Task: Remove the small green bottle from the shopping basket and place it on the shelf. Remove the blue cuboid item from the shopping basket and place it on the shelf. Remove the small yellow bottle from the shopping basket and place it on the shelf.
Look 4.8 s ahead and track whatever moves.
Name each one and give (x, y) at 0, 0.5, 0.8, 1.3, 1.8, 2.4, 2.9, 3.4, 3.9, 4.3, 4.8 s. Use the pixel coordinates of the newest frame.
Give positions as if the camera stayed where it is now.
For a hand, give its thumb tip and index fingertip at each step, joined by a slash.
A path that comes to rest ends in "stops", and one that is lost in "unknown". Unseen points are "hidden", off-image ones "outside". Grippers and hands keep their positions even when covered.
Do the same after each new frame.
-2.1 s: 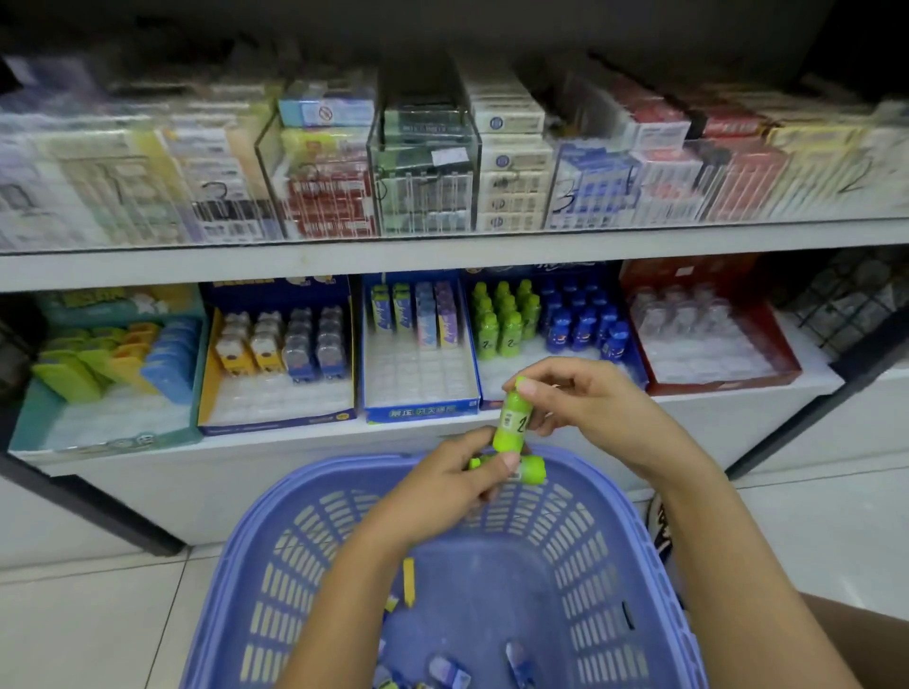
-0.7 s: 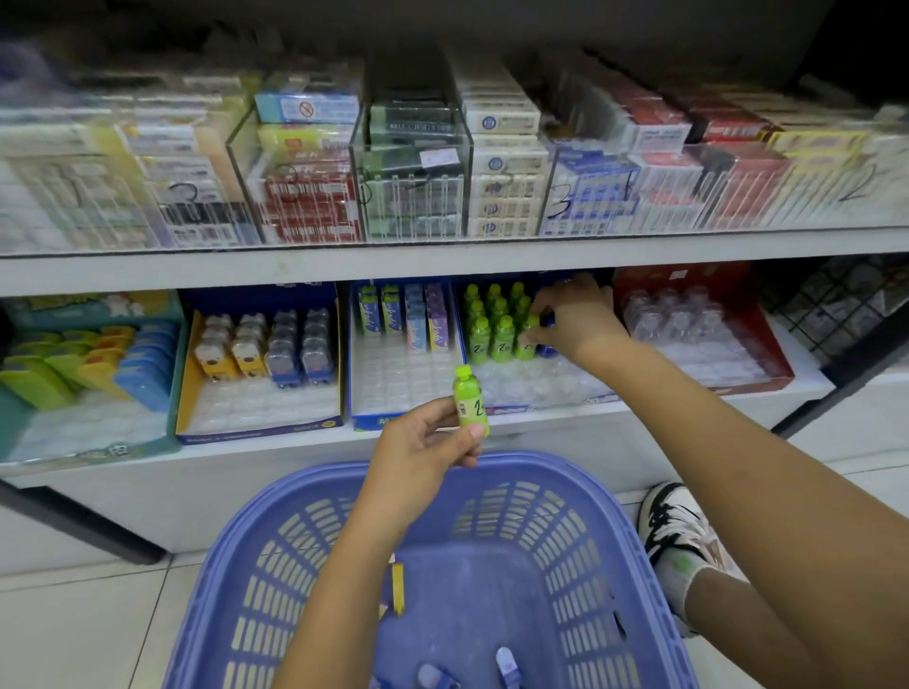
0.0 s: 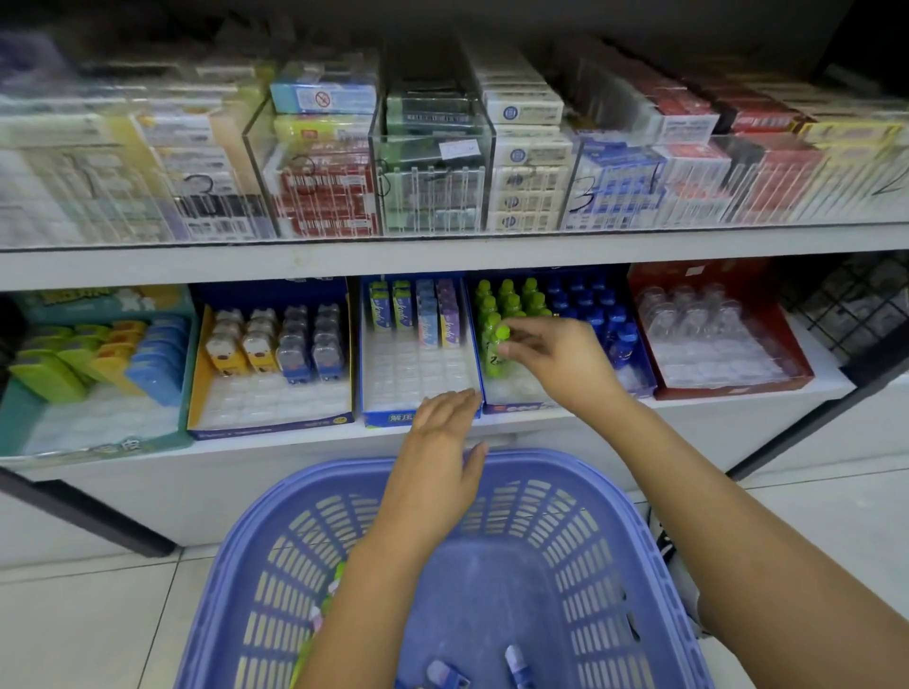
blue cuboid item with clear cap: (518, 666) (518, 666) (518, 666) (518, 666) (502, 642) (397, 417) (324, 374) stops
blue cuboid item with clear cap: (447, 675) (447, 675) (447, 675) (447, 675) (449, 683) (362, 486) (239, 430) (250, 419) (258, 406) (287, 376) (292, 381)
left hand: (484, 431)/(480, 379) (484, 436)/(480, 379) (457, 464)/(461, 470) (440, 667)/(445, 632) (437, 678)/(435, 672) (369, 478)/(365, 471) (250, 418)/(255, 386) (262, 420)/(247, 401) (256, 407)/(257, 377) (297, 435)/(288, 400) (295, 429)/(309, 458)
right hand: (498, 345)/(499, 320) (490, 353)/(495, 328) (485, 400)/(496, 391) (512, 667)/(528, 649) (485, 633)/(514, 632) (403, 408)/(420, 397) (327, 370)/(333, 351) (325, 374)/(332, 355) (248, 386)/(248, 367) (281, 368)/(286, 353) (292, 411)/(311, 401)

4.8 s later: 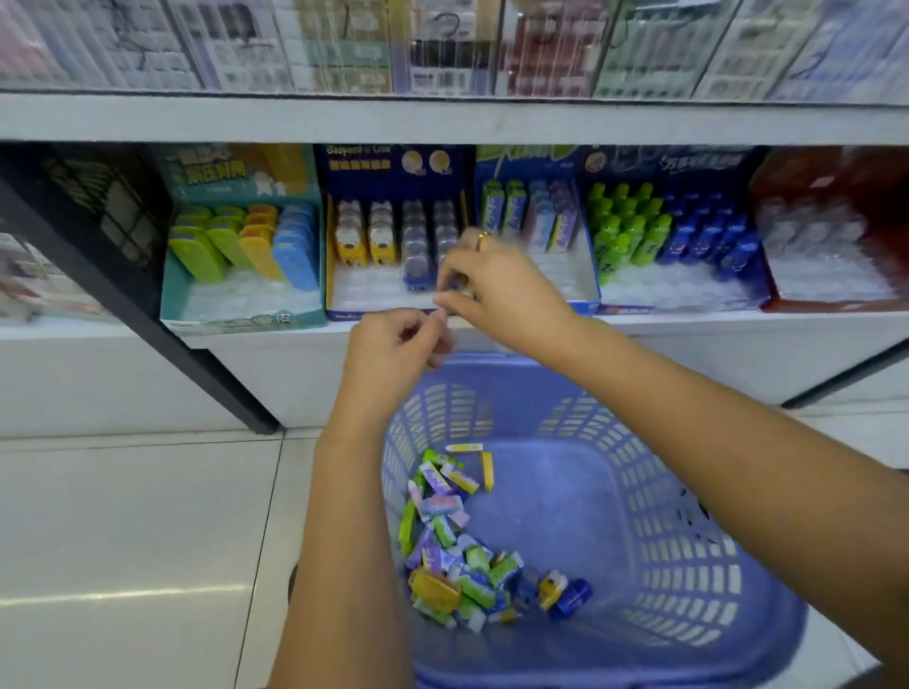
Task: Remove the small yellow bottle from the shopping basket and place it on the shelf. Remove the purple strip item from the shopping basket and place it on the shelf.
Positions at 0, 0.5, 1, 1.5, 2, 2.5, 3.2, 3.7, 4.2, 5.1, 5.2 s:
small yellow bottle with white top: (551, 590) (551, 590) (562, 588) (593, 486) (546, 313) (384, 245) (384, 255) stops
small yellow bottle with white top: hidden hidden hidden (501, 579) (490, 384) (333, 300) (334, 283) (348, 262) stops
left hand: (437, 313)/(453, 339) (495, 543)/(503, 532) (507, 569)/(504, 551) (506, 574)/(502, 563) (485, 368)/(492, 367) (331, 295)/(347, 294) (333, 283)/(341, 275) (376, 336)/(359, 293) (382, 335)/(361, 293) (419, 456)/(423, 452) (430, 464)/(430, 467)
right hand: (433, 296)/(446, 290) (581, 578)/(563, 560) (574, 595)/(567, 574) (607, 492)/(584, 479) (556, 309)/(561, 292) (389, 239)/(387, 221) (337, 267)/(340, 255) (340, 247)/(343, 239) (335, 243)/(334, 230) (451, 502)/(457, 495) (439, 554)/(449, 546)

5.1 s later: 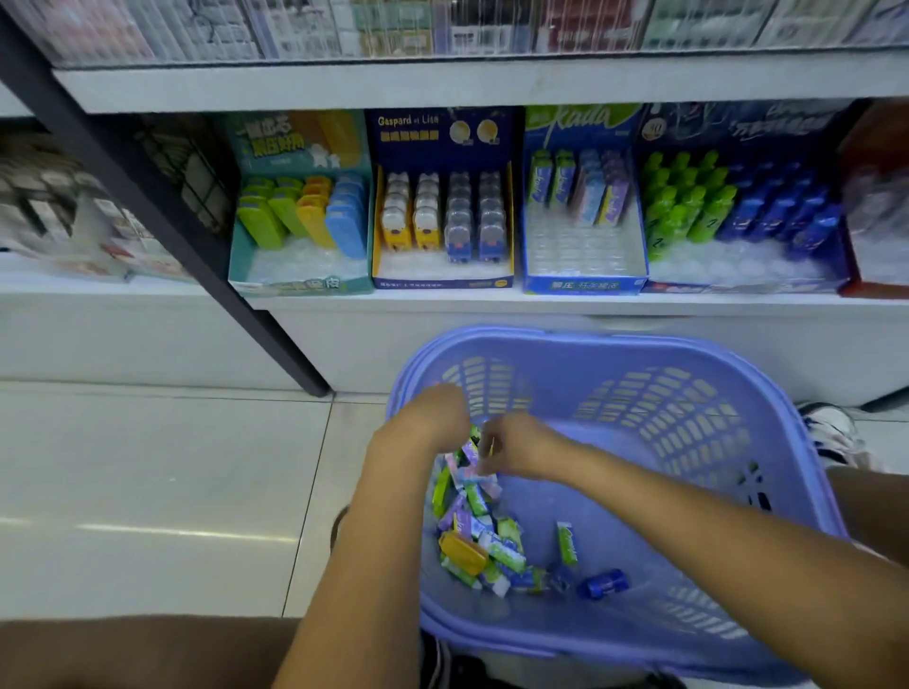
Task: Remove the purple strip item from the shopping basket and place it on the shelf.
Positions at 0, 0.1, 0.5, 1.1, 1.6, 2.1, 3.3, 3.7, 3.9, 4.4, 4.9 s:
purple and yellow strip eraser: hidden hidden hidden (533, 473) (632, 310) (627, 204) (616, 213) stops
purple and yellow strip eraser: hidden hidden hidden hidden (560, 340) (556, 271) (566, 261) (572, 260) (586, 243) (629, 167) (619, 214)
left hand: (452, 421)/(456, 418) (462, 430)/(462, 433) (463, 491)/(452, 471) (462, 497)/(452, 481) (579, 341)/(574, 354) (580, 273)/(571, 276) (573, 273)/(572, 257) (575, 272)/(573, 253) (587, 253)/(589, 230) (593, 301)/(587, 248) (591, 302)/(587, 250)
right hand: (480, 468)/(487, 462) (467, 516)/(477, 510) (479, 533)/(482, 527) (541, 472)/(549, 469) (645, 304)/(645, 291) (636, 195)/(641, 179) (622, 202)/(625, 187) (629, 205)/(625, 195) (593, 244)/(592, 233) (642, 157)/(645, 158) (629, 192)/(630, 179)

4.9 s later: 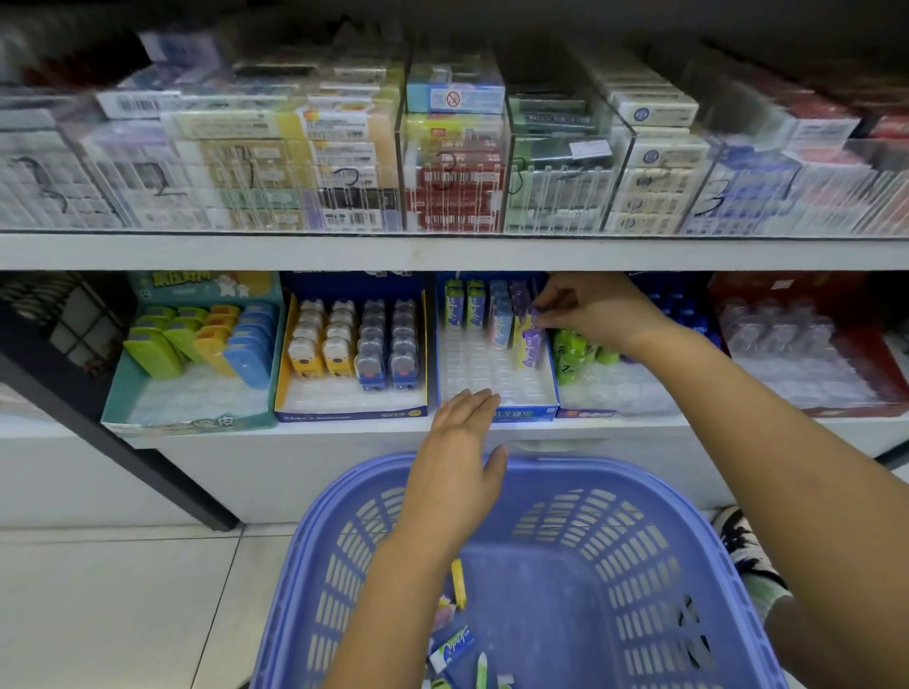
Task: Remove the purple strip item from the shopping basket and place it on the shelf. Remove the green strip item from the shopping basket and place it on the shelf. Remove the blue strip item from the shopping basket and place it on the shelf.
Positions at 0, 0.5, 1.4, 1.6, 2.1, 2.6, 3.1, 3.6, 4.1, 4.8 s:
green and blue strip eraser: (452, 648) (452, 648) (452, 648) (471, 640) (499, 380) (456, 308) (453, 318) stops
green and blue strip eraser: hidden hidden hidden hidden (447, 490) (409, 430) (414, 400) (448, 383) (475, 302) (475, 315)
left hand: (504, 433)/(498, 379) (502, 437)/(500, 386) (409, 683)/(394, 643) (414, 688)/(401, 642) (437, 462)/(449, 457) (403, 394)/(420, 394) (422, 398)/(432, 387) (448, 395)/(452, 383) (491, 433)/(475, 373) (496, 438)/(480, 374)
right hand: (534, 322)/(533, 310) (524, 324)/(520, 315) (473, 651)/(457, 625) (478, 641)/(482, 632) (504, 382)/(492, 355) (461, 297)/(463, 290) (455, 306)/(460, 300) (451, 371)/(444, 360) (475, 272)/(480, 277) (474, 306)/(471, 296)

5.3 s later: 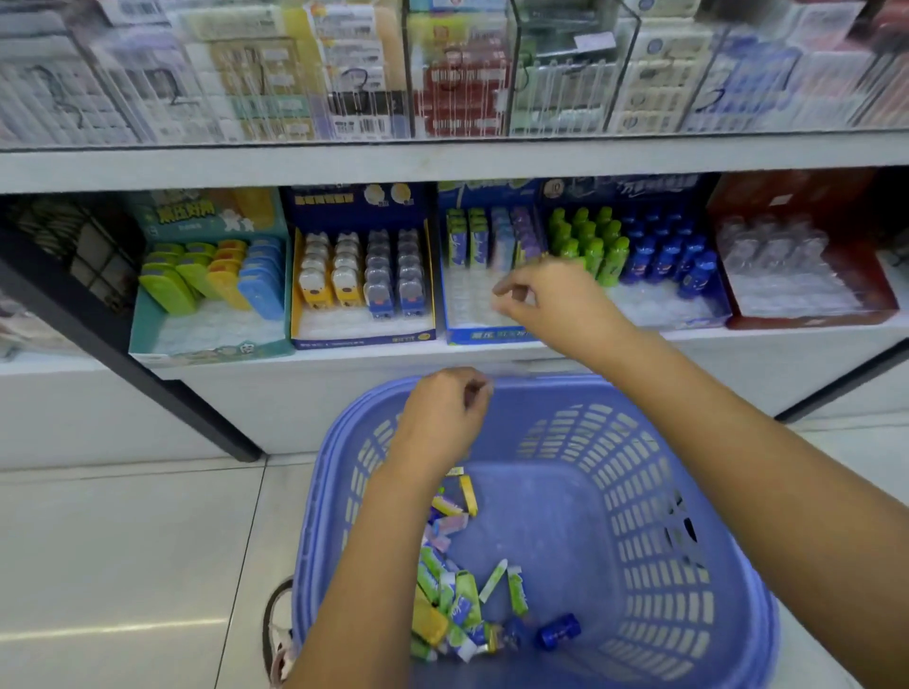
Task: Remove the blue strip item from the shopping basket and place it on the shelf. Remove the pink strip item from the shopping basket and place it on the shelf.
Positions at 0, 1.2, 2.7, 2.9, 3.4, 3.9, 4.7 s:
green and blue strip eraser: (517, 590) (543, 519) (480, 251) stops
green and blue strip eraser: (493, 580) hidden (450, 313) (452, 309) (461, 283) (460, 249) (460, 259)
left hand: (484, 385)/(490, 389) (494, 568)/(481, 564) (450, 329)/(453, 301) (453, 322)/(456, 298) (464, 309)/(453, 282) (485, 344)/(477, 299) (455, 371)/(465, 373)
right hand: (495, 298)/(496, 287) (549, 521)/(543, 522) (483, 245)/(477, 232) (484, 247)/(482, 239) (470, 270)/(470, 252) (463, 243)/(459, 230) (474, 304)/(475, 280)

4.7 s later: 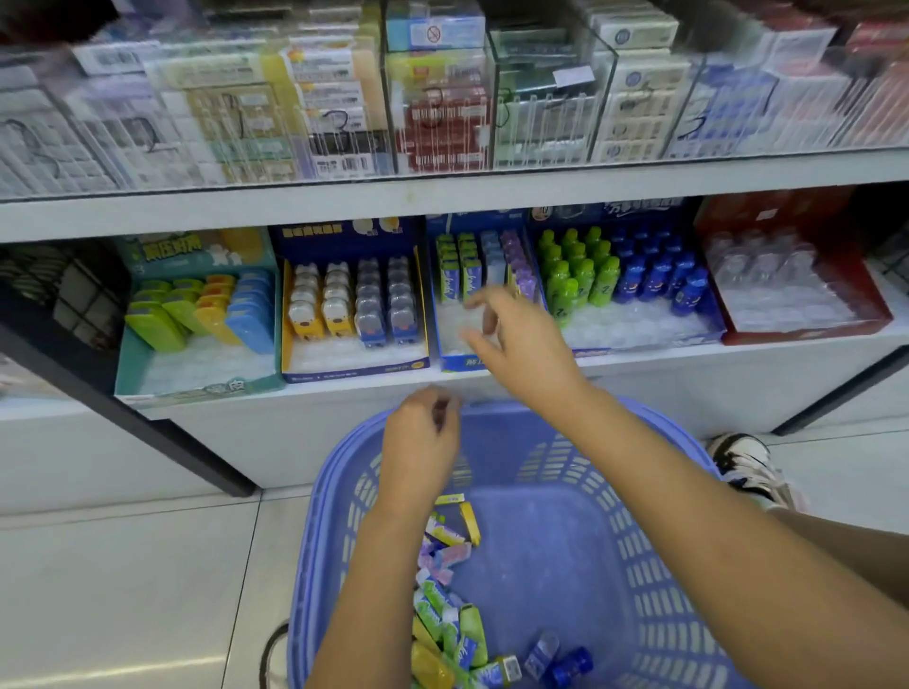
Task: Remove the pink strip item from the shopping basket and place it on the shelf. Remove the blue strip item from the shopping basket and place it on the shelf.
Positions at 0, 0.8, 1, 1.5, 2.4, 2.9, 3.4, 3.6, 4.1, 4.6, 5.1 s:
light blue and pink strip eraser: (453, 554) (491, 548) (513, 539) (540, 509) (499, 282) (497, 290) hidden hidden hidden hidden (495, 281)
light blue and pink strip eraser: hidden hidden hidden hidden (460, 366) (455, 373) (473, 333) (494, 279) (496, 293) stops
left hand: (450, 399)/(461, 399) (434, 562)/(439, 542) (435, 564)/(434, 552) (472, 531)/(462, 532) (447, 329)/(487, 350) (447, 351)/(469, 353) (461, 321)/(483, 325) (491, 338)/(484, 313) (490, 368)/(490, 327) (474, 387)/(480, 365) (431, 595)/(422, 595)
right hand: (466, 330)/(466, 306) (470, 561)/(483, 555) (509, 545)/(507, 529) (545, 515)/(539, 506) (506, 270)/(503, 256) (492, 277)/(488, 264) (485, 312)/(483, 302) (509, 254)/(507, 246) (509, 270)/(510, 269) (494, 325)/(505, 316) (447, 600)/(456, 594)

